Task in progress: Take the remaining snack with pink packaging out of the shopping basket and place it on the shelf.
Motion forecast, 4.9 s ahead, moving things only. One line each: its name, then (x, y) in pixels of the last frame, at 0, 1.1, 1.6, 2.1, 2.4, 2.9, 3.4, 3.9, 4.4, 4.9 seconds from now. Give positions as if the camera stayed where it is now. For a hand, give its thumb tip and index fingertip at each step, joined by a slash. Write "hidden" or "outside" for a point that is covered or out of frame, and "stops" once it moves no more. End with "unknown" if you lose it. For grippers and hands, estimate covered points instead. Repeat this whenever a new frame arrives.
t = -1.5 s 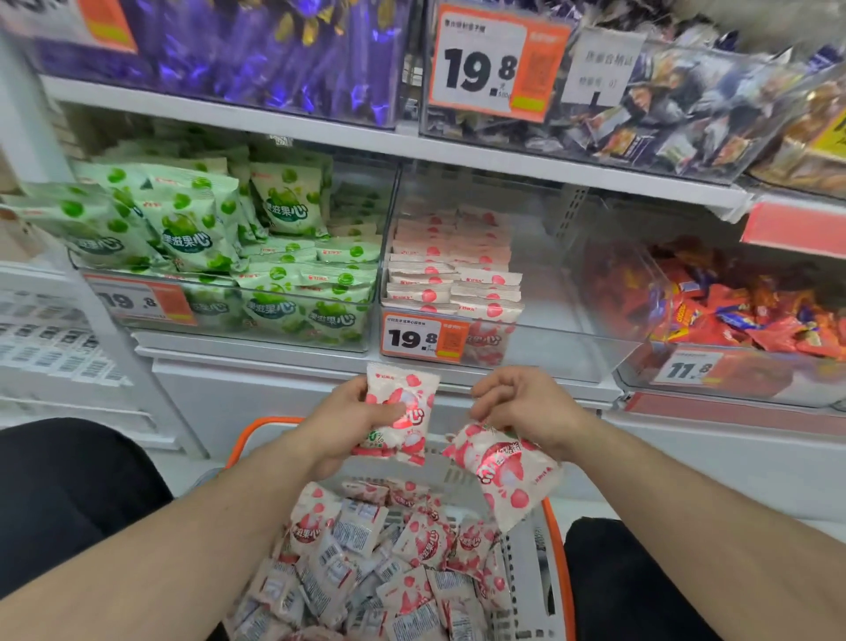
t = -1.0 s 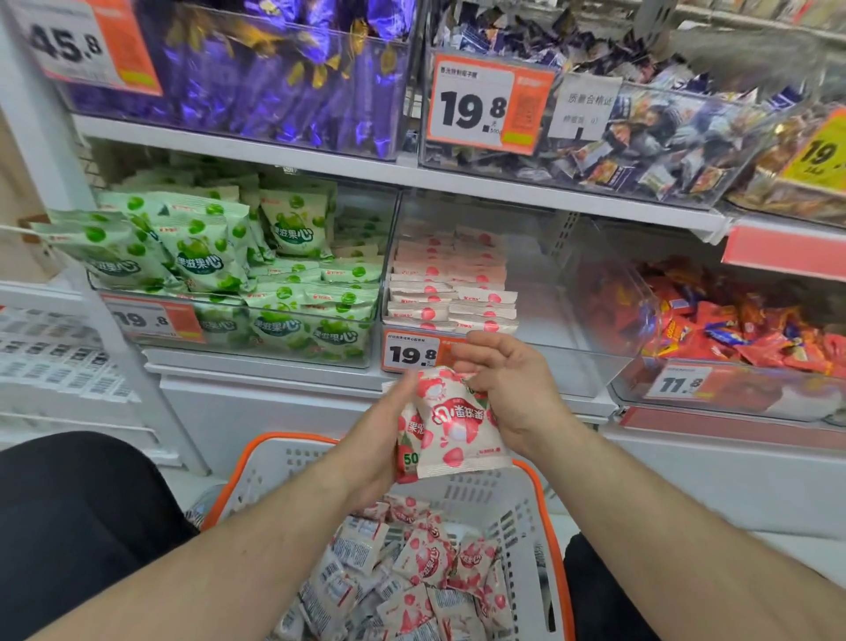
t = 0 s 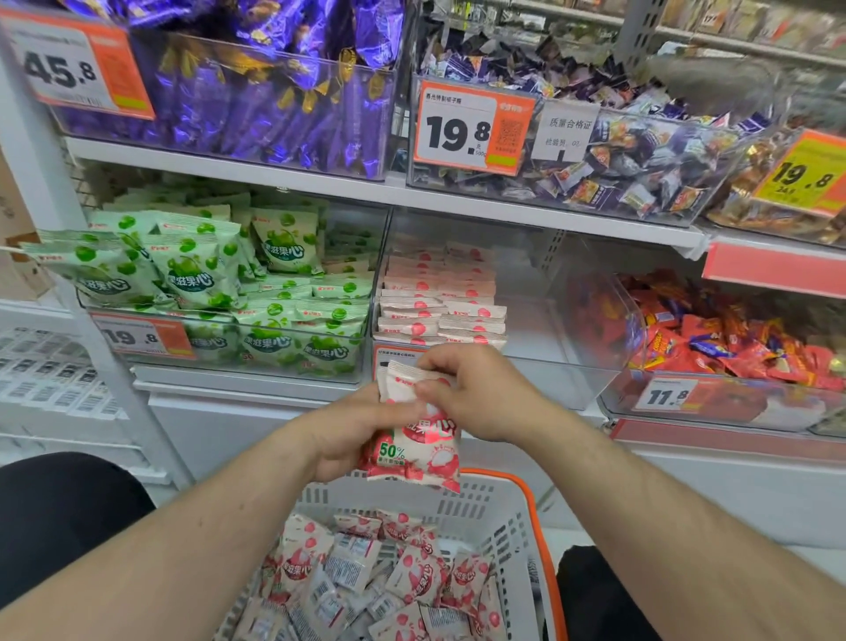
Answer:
pink snack packets: (416, 430) (546, 286) (512, 274) (506, 275) (508, 269) (509, 278) stops
pink snack packets: (465, 582) (465, 582) (465, 582) (465, 582) (465, 582) (465, 582) (465, 582) (432, 564) (445, 536) (444, 508)
left hand: (434, 418)/(446, 403) (528, 337)/(526, 328) (516, 334)/(491, 338) (523, 334)/(494, 336) (528, 313)/(517, 307) (469, 418)/(468, 407) (415, 509)/(422, 508) (409, 526)/(416, 522) (421, 482)/(423, 507) (433, 444)/(438, 445)
right hand: (415, 381)/(410, 383) (531, 291)/(538, 286) (498, 280)/(503, 285) (507, 285)/(503, 290) (516, 285)/(518, 296) (477, 404)/(481, 406) (470, 590)/(471, 561) (480, 575)/(469, 584) (447, 499)/(428, 502) (441, 478)/(428, 441)

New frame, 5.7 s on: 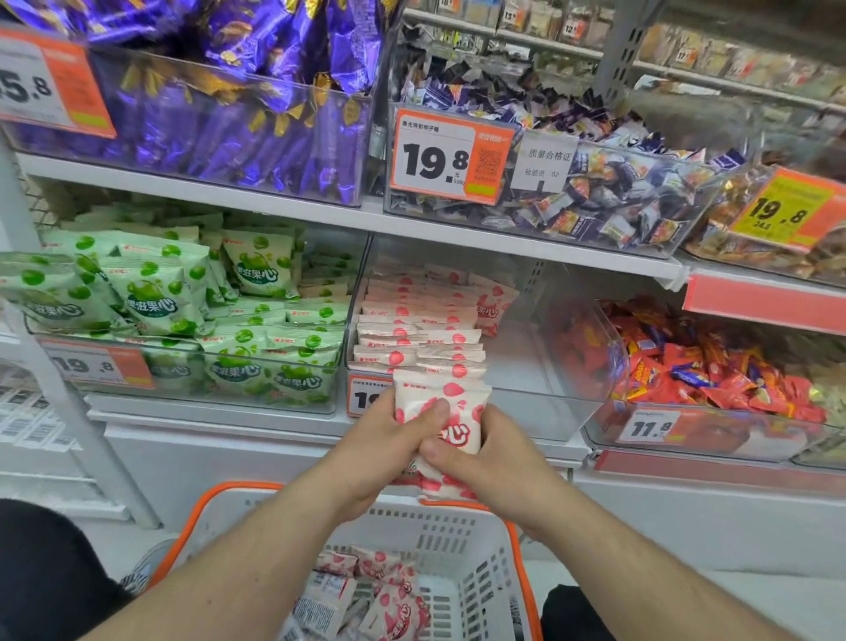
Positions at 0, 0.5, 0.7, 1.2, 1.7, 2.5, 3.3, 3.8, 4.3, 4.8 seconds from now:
pink snack packets: (443, 426) (540, 318) (518, 319) (496, 316) stops
pink snack packets: hidden hidden hidden hidden hidden (391, 588) (380, 583) (416, 560) (403, 479) (415, 449)
left hand: (447, 405)/(454, 388) (482, 320)/(456, 303) (465, 335)/(438, 319) (466, 333)/(436, 322) (464, 338)/(436, 320) (397, 472)/(401, 457) (336, 554)/(343, 547) (387, 522)/(374, 513) (373, 437)/(383, 437) (383, 402)/(436, 417)
right hand: (419, 443)/(428, 411) (523, 341)/(530, 321) (507, 337)/(514, 324) (476, 332)/(485, 324) (476, 338)/(474, 333) (437, 460)/(435, 457) (386, 622)/(401, 611) (422, 562)/(424, 553) (421, 462)/(426, 480) (433, 402)/(436, 408)

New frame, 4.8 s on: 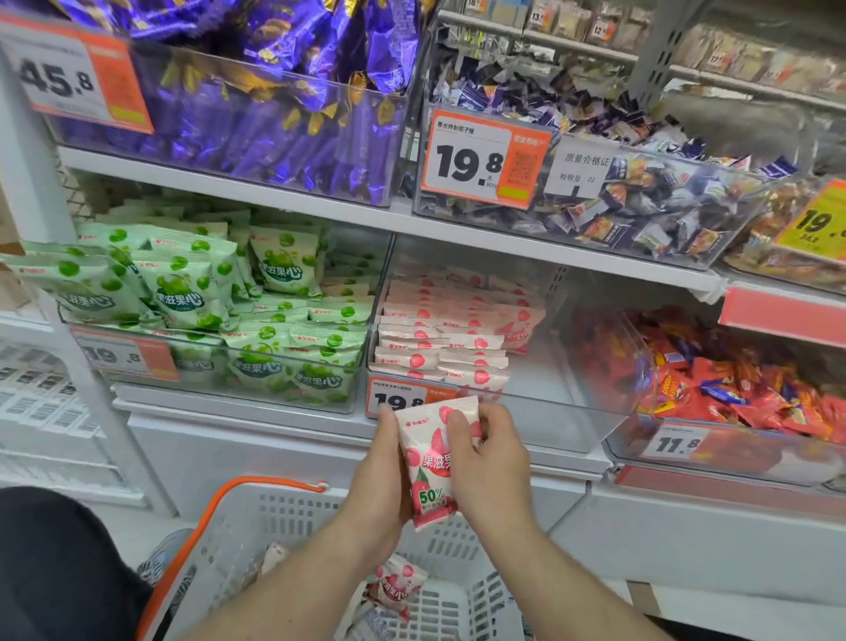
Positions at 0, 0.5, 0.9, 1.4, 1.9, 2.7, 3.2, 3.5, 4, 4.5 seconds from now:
pink snack packets: (436, 456) (473, 422) (541, 346) (525, 337) (518, 325) (523, 340) stops
pink snack packets: hidden hidden hidden hidden hidden outside outside outside (432, 567) (411, 536)
left hand: (405, 406)/(457, 423) (481, 413)/(486, 387) (539, 339)/(511, 330) (488, 342)/(466, 330) (489, 343)/(467, 331) (458, 442)/(460, 424) (398, 590)/(402, 576) (392, 601)/(400, 588) (417, 539)/(394, 526) (417, 480)/(423, 473)
right hand: (455, 408)/(457, 414) (473, 416)/(468, 406) (532, 366)/(529, 343) (517, 352)/(516, 338) (497, 341)/(493, 337) (492, 396)/(488, 394) outside/(447, 640) outside (465, 567)/(440, 548) (427, 502)/(450, 443)

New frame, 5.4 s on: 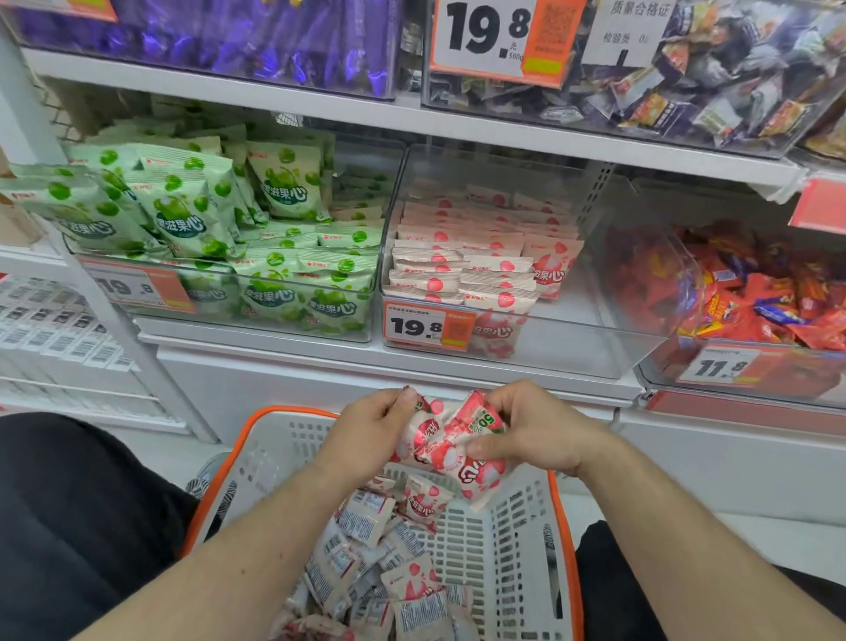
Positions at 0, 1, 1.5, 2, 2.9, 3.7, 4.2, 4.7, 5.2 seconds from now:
pink snack packets: (456, 443) (457, 452) (444, 368) (506, 332) (561, 279) stops
pink snack packets: hidden hidden hidden hidden hidden hidden (409, 568) (411, 577) (422, 544)
left hand: (411, 386)/(407, 429) (452, 447)/(454, 429) (445, 382)/(452, 363) (482, 343)/(476, 337) (518, 280)/(509, 257) (522, 276)/(517, 260) (429, 427)/(436, 412) (392, 489)/(399, 481) (395, 493)/(399, 487)
right hand: (466, 450)/(466, 443) (433, 440)/(442, 408) (447, 380)/(452, 384) (491, 351)/(497, 352) (540, 298)/(553, 291) (539, 312)/(551, 301) (463, 373)/(456, 372) (421, 590)/(429, 565) (434, 561)/(437, 546)

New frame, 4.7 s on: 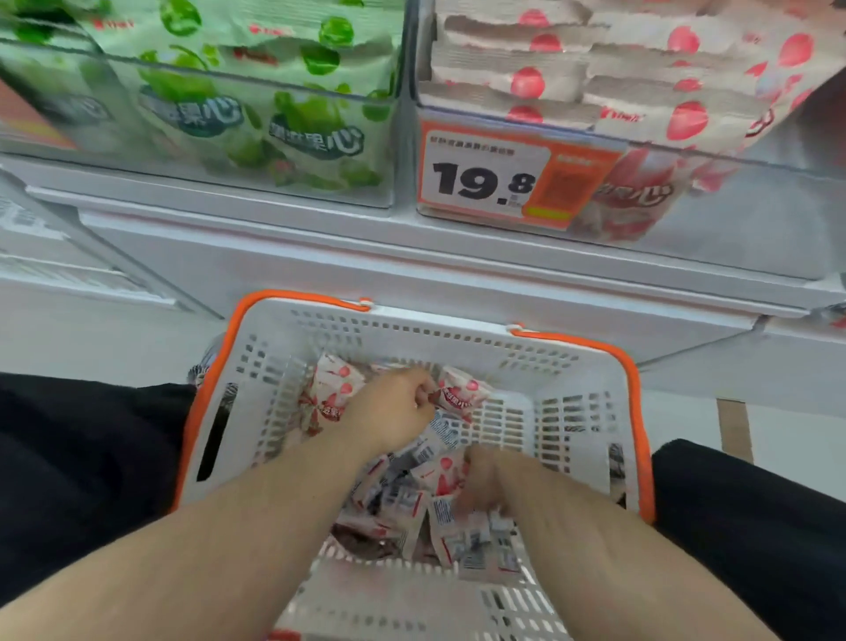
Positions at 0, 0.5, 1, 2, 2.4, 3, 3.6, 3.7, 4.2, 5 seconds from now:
pink snack packets: (444, 473) (459, 450) (508, 425) (529, 375) (602, 400) outside (825, 104) (782, 137) (734, 145) (760, 133)
left hand: (424, 398)/(433, 386) (428, 407)/(434, 398) (504, 386)/(493, 370) (550, 313)/(566, 326) (576, 400)/(636, 339) (717, 320)/(778, 189) (712, 105)/(702, 72) (706, 102)/(697, 76) (700, 98)/(677, 90) (746, 82)/(746, 44)
right hand: (456, 493)/(463, 462) (473, 473)/(475, 452) (538, 402)/(542, 370) (600, 441)/(598, 425) (543, 458)/(595, 198) (745, 311)/(774, 208) (786, 170)/(791, 136) (746, 183)/(779, 169) (710, 173)/(715, 155) (711, 77)/(757, 107)

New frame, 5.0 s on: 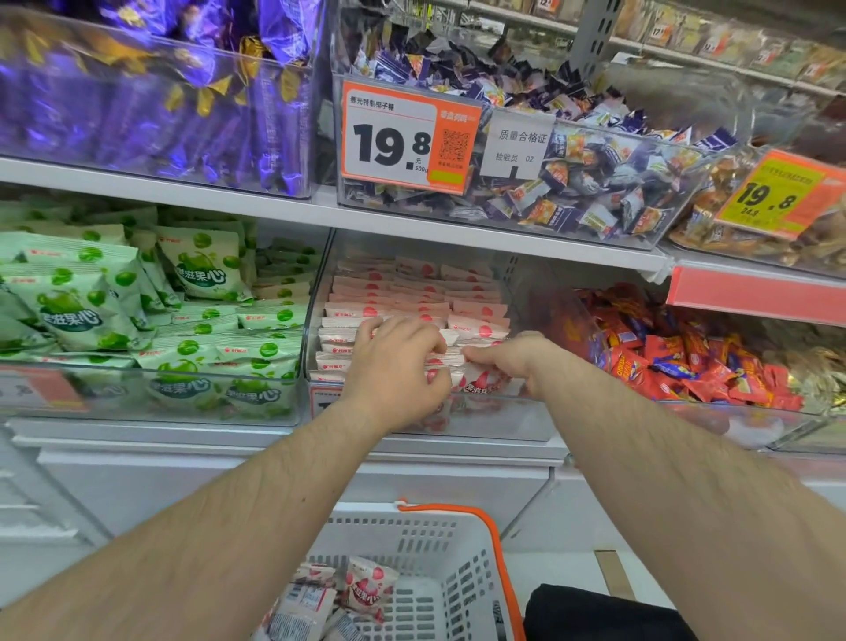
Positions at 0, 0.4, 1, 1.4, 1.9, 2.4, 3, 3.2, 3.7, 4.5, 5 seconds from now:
pink snack packets: (369, 584) (369, 584) (357, 585) (321, 614) (339, 563) (370, 485) (420, 465) (439, 462) (517, 379) (496, 380) (486, 396)
left hand: (445, 364)/(445, 349) (349, 515)/(360, 512) (283, 563)/(292, 563) (263, 584)/(276, 586) (268, 567)/(285, 540) (331, 493)/(329, 492) (420, 494)/(397, 461) (430, 487)/(413, 458) (506, 409)/(498, 366) (470, 345)/(478, 339) (477, 352)/(480, 344)
right hand: (453, 351)/(490, 356) (391, 493)/(392, 494) (357, 589)/(367, 579) (334, 597)/(325, 592) (361, 543)/(361, 554) (410, 475)/(405, 486) (452, 439)/(438, 442) (464, 456)/(468, 418) (515, 416)/(515, 370) (496, 393)/(511, 376) (500, 392)/(497, 382)

